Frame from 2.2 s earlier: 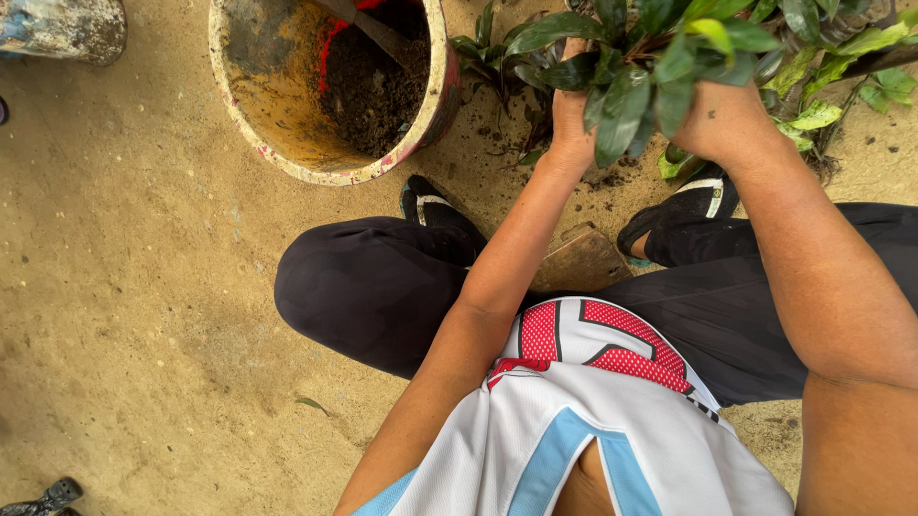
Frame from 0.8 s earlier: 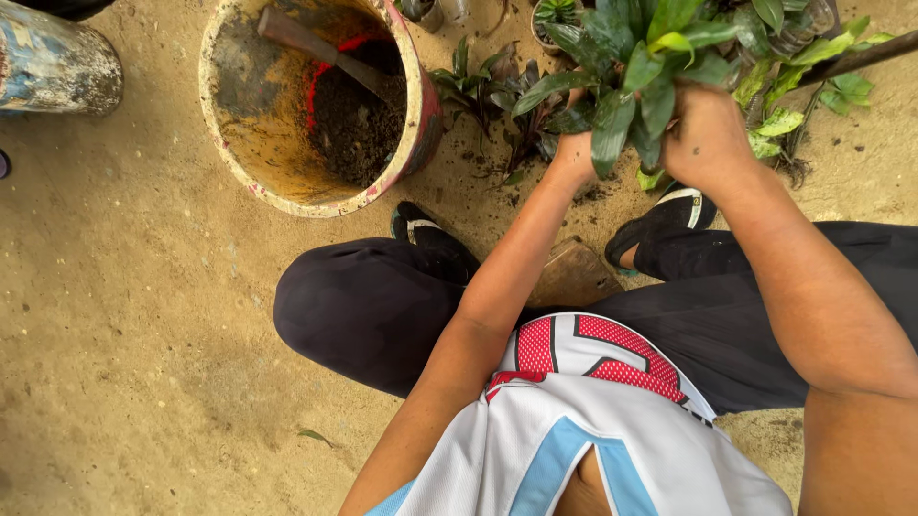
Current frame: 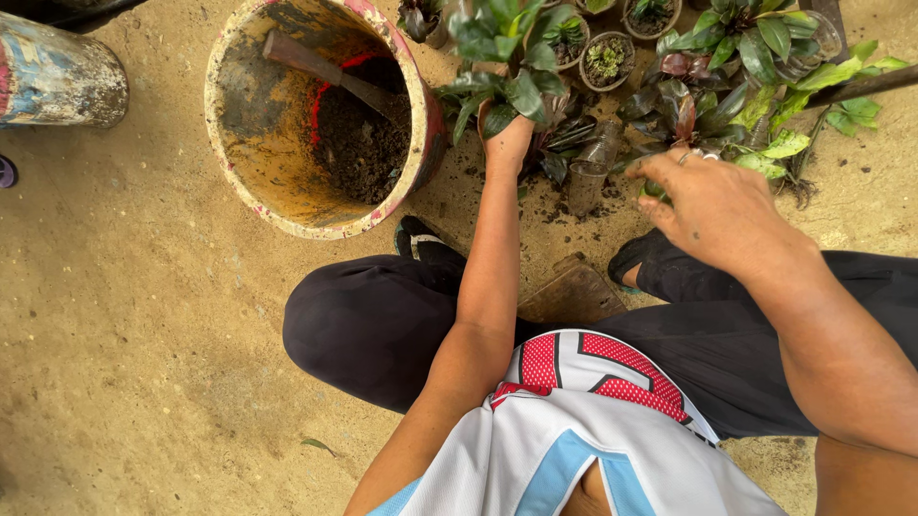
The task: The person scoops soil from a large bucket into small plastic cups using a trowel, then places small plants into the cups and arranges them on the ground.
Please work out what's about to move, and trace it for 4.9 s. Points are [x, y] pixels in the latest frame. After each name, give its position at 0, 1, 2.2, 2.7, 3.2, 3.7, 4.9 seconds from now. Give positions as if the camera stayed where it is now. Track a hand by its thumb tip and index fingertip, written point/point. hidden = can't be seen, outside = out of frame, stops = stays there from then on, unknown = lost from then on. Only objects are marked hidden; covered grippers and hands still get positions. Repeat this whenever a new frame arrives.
green leafy plant in a cup: [508, 69] [515, 21] [523, 52] stops
clear plastic cup: hidden hidden [491, 84] [555, 186] [556, 220] [557, 202] [607, 150]
left hand: [537, 97]/[520, 89] [517, 55]/[514, 38] [497, 107]/[474, 100] [522, 207]/[516, 176] [518, 191]/[533, 192] [513, 213]/[531, 207] [543, 196]/[523, 174]
right hand: [639, 207]/[639, 171] [626, 200]/[629, 175] [621, 187]/[619, 168] [589, 225]/[572, 193] [563, 261]/[559, 244] [568, 221]/[568, 214] [623, 185]/[622, 181]

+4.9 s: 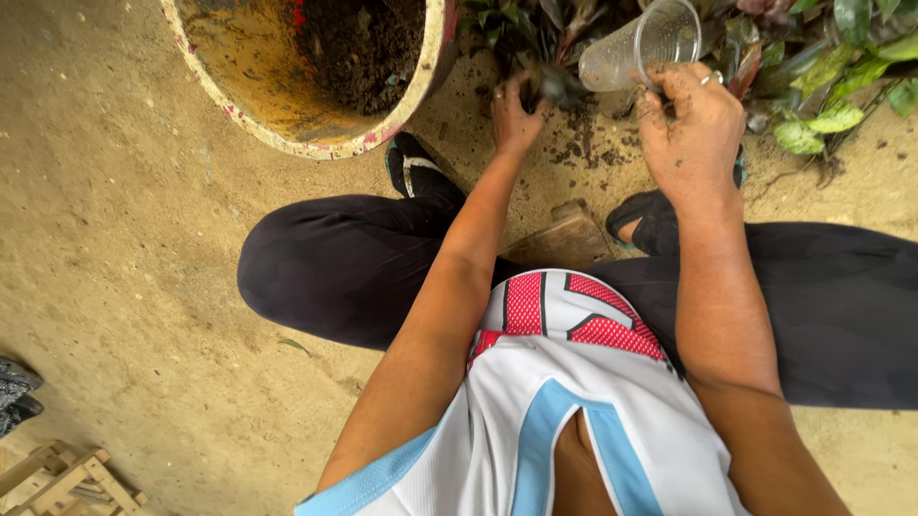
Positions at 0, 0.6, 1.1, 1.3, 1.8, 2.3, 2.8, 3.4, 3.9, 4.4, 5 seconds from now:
clear plastic cup: [641, 50] [629, 50] [589, 31] [559, 26] [433, 36] [325, 36] [179, 49] [172, 50] [165, 49] [170, 54] [177, 49]
dark-leaved seedling: [554, 46] [524, 16] outside outside [499, 12] [462, 35] stops
left hand: [545, 105]/[525, 75] [543, 86]/[507, 54] [578, 77]/[559, 49] [560, 84]/[545, 53] [390, 111]/[368, 3] [365, 97]/outside [191, 35]/[151, 17] [189, 38]/[148, 25] [178, 41]/[143, 27] [162, 58]/[146, 31] [174, 62]/[151, 25]
right hand: [652, 99]/[651, 93] [635, 101]/[640, 89] [598, 69]/[600, 49] [575, 50]/[574, 28] [451, 40]/[448, 22] [350, 78]/[341, 56] [355, 118]/[345, 101] [290, 10]/[291, 5] outside outside outside

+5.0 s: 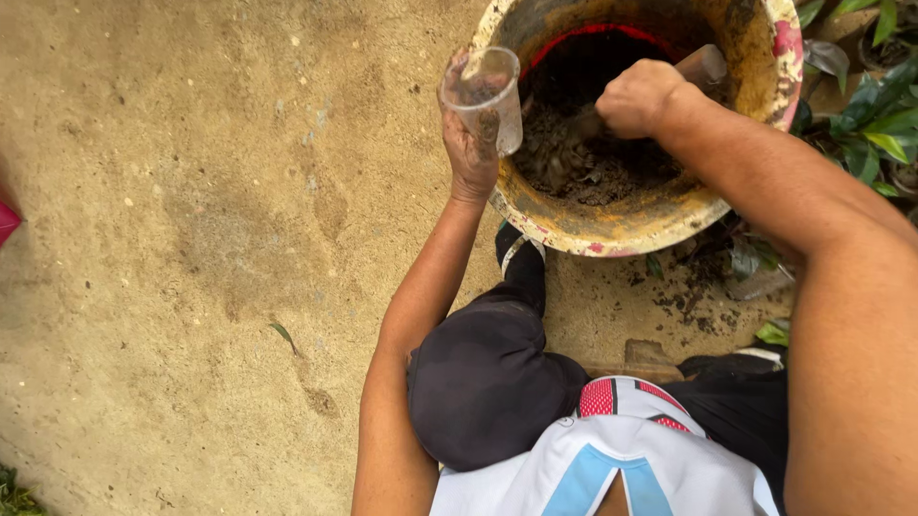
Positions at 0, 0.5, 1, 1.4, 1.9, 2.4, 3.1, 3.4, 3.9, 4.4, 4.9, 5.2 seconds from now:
clear plastic cup: [485, 99] [496, 93] [553, 117] [560, 116] [563, 111] [539, 101] stops
wooden-handled trowel: [638, 97] [664, 120] [714, 68] [679, 132] [732, 129] [672, 74] [645, 119] [625, 132] [645, 113] [643, 83] [622, 131] [661, 106]
left hand: [488, 116]/[464, 60] [526, 112]/[468, 60] [594, 140]/[547, 76] [599, 131]/[566, 93] [599, 127]/[564, 81] [573, 116]/[527, 83] [571, 99]/[525, 72] [571, 97]/[523, 69] [567, 103]/[519, 77] [574, 109]/[524, 78] [572, 105]/[520, 75] [570, 101]/[519, 70]
right hand: [617, 118]/[623, 123] [646, 152]/[661, 153] [727, 102]/[742, 80] [720, 150]/[694, 139] [767, 132]/[747, 121] [668, 62]/[677, 59] [628, 136]/[635, 139] [607, 153]/[614, 153] [644, 149]/[642, 142] [612, 94]/[616, 97] [611, 151]/[621, 152] [652, 142]/[667, 132]

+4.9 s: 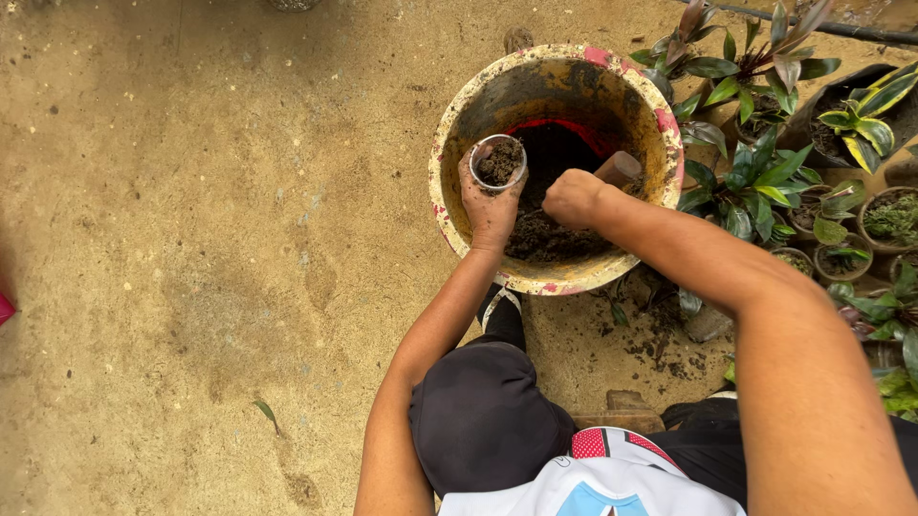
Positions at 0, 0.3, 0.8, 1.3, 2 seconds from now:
clear plastic cup: [498, 165] [497, 161] [498, 161] [497, 152] [523, 166]
wooden-handled trowel: [581, 198] [611, 177] [593, 185] [627, 183] [615, 156]
left hand: [527, 166]/[485, 143] [526, 164]/[484, 140] [525, 161]/[485, 139] [525, 155]/[484, 133] [547, 180]/[509, 143]
right hand: [567, 209]/[576, 210] [598, 200]/[610, 192] [576, 196]/[580, 197] [582, 209]/[592, 196] [622, 159]/[618, 150]

